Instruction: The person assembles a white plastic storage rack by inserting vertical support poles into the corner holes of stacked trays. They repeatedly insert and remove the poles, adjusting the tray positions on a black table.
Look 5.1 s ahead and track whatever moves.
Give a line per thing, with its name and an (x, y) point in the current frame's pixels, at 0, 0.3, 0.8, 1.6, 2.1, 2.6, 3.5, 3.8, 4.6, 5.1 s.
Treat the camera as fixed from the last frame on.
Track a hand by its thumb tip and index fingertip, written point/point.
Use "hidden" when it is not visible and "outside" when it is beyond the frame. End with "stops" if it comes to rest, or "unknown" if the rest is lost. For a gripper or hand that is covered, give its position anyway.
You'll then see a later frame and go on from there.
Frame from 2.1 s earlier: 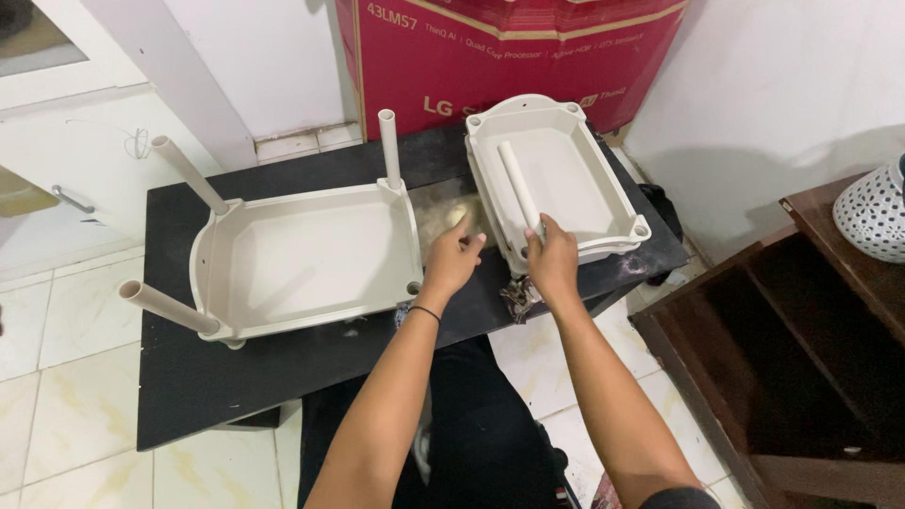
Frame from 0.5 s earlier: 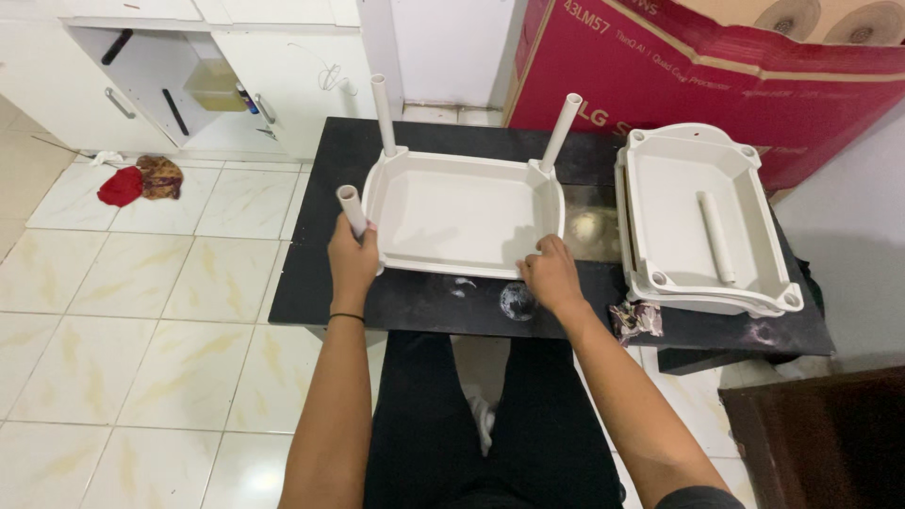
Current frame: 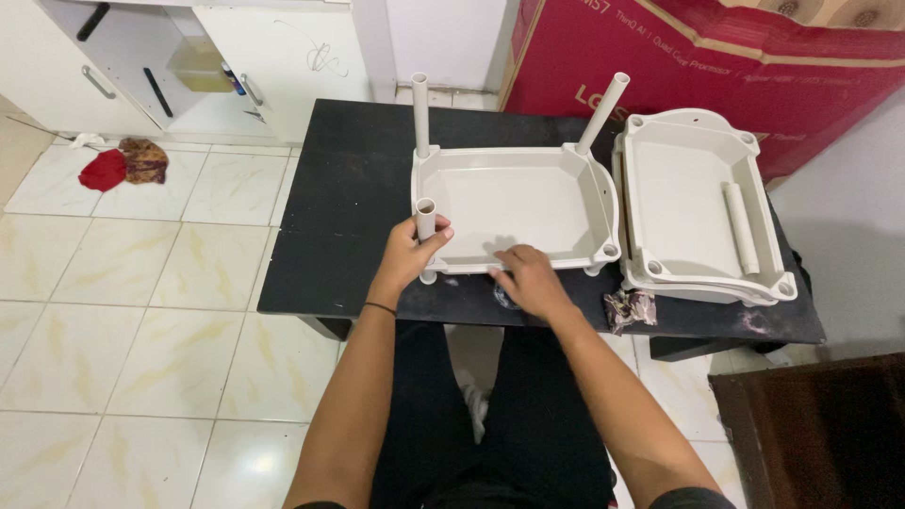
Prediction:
white plastic tray with wheels: (515, 209) (515, 212) (515, 212) (518, 206) (518, 206) (518, 206) (520, 205) (520, 206) (486, 203) (468, 219)
white plastic pole: (426, 226) (428, 228) (425, 228) (449, 212) (613, 191) (726, 188) (753, 226) stops
white plastic pole: (602, 113) (606, 111) (606, 111) (606, 111) (606, 111) (606, 111) (606, 111) (609, 107) (595, 121) (598, 167)
left hand: (452, 232)/(447, 225) (459, 220)/(445, 238) (443, 199)/(439, 216) (443, 188)/(443, 180) (577, 235)/(578, 212) (664, 238)/(671, 221) (563, 260)/(561, 248) (489, 232)/(481, 225) (470, 248)/(449, 256) (425, 244)/(413, 251)
right hand: (493, 271)/(499, 254) (425, 283)/(442, 264) (442, 275)/(448, 269) (472, 262)/(473, 244) (604, 243)/(617, 234) (694, 235)/(709, 233) (598, 238)/(605, 225) (528, 277)/(537, 259) (577, 222)/(589, 194) (569, 257)/(561, 239)

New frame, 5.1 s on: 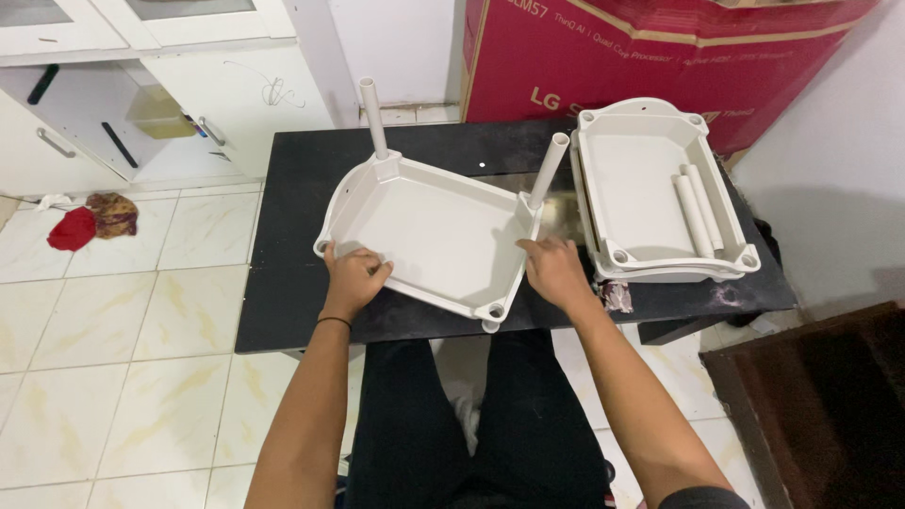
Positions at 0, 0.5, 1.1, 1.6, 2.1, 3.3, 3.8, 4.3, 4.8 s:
white plastic tray with wheels: (428, 236) (428, 233) (457, 207) stops
white plastic pole: (547, 171) (555, 184) (556, 236) (541, 235) (531, 239) (533, 247) stops
left hand: (389, 266)/(378, 274) (402, 265)/(393, 269) (406, 255)/(399, 234) (391, 246)/(388, 234) (428, 234)/(422, 224) (501, 286)/(496, 280) (505, 289)/(493, 287) (508, 291)/(485, 291) (514, 291)/(484, 290)
right hand: (530, 262)/(520, 245) (511, 284)/(511, 263) (457, 289)/(470, 275) (441, 282)/(454, 270) (505, 260)/(517, 267) (512, 227)/(515, 254) (504, 261)/(524, 258) (508, 232)/(519, 258) (508, 252)/(526, 258)

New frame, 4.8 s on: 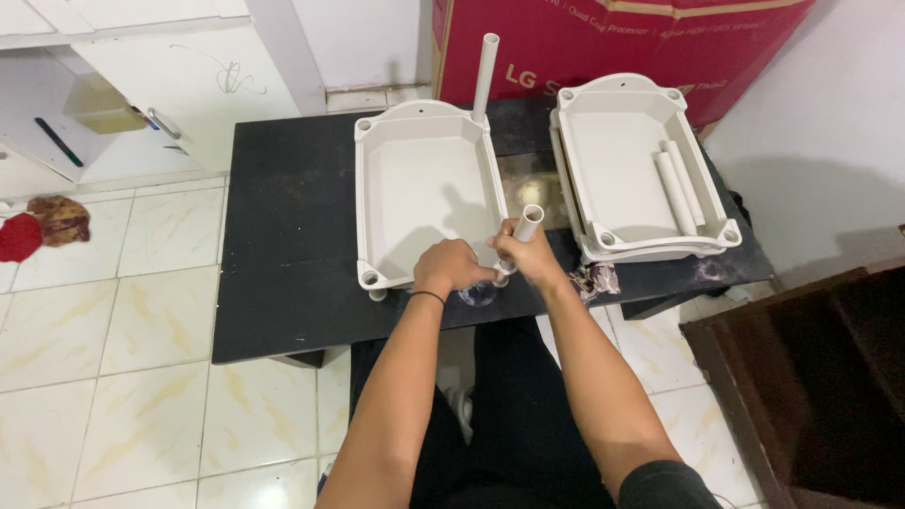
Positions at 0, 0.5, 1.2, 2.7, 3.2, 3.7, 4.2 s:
white plastic tray with wheels: (428, 195) (429, 194) (431, 191) (436, 195) (434, 196) (410, 183) (397, 193)
white plastic pole: (523, 235) (521, 238) (536, 217) (605, 158) (642, 176) (679, 185) (679, 185)
left hand: (500, 281)/(468, 280) (499, 282)/(467, 283) (498, 281)/(467, 282) (567, 190)/(544, 168) (519, 243)/(496, 208) (461, 256)/(457, 234) (381, 258)/(385, 249)
right hand: (491, 239)/(511, 245) (491, 238)/(508, 253) (510, 223)/(535, 226) (616, 215)/(623, 193) (617, 212)/(630, 212) (570, 220)/(570, 207) (521, 220)/(532, 178)

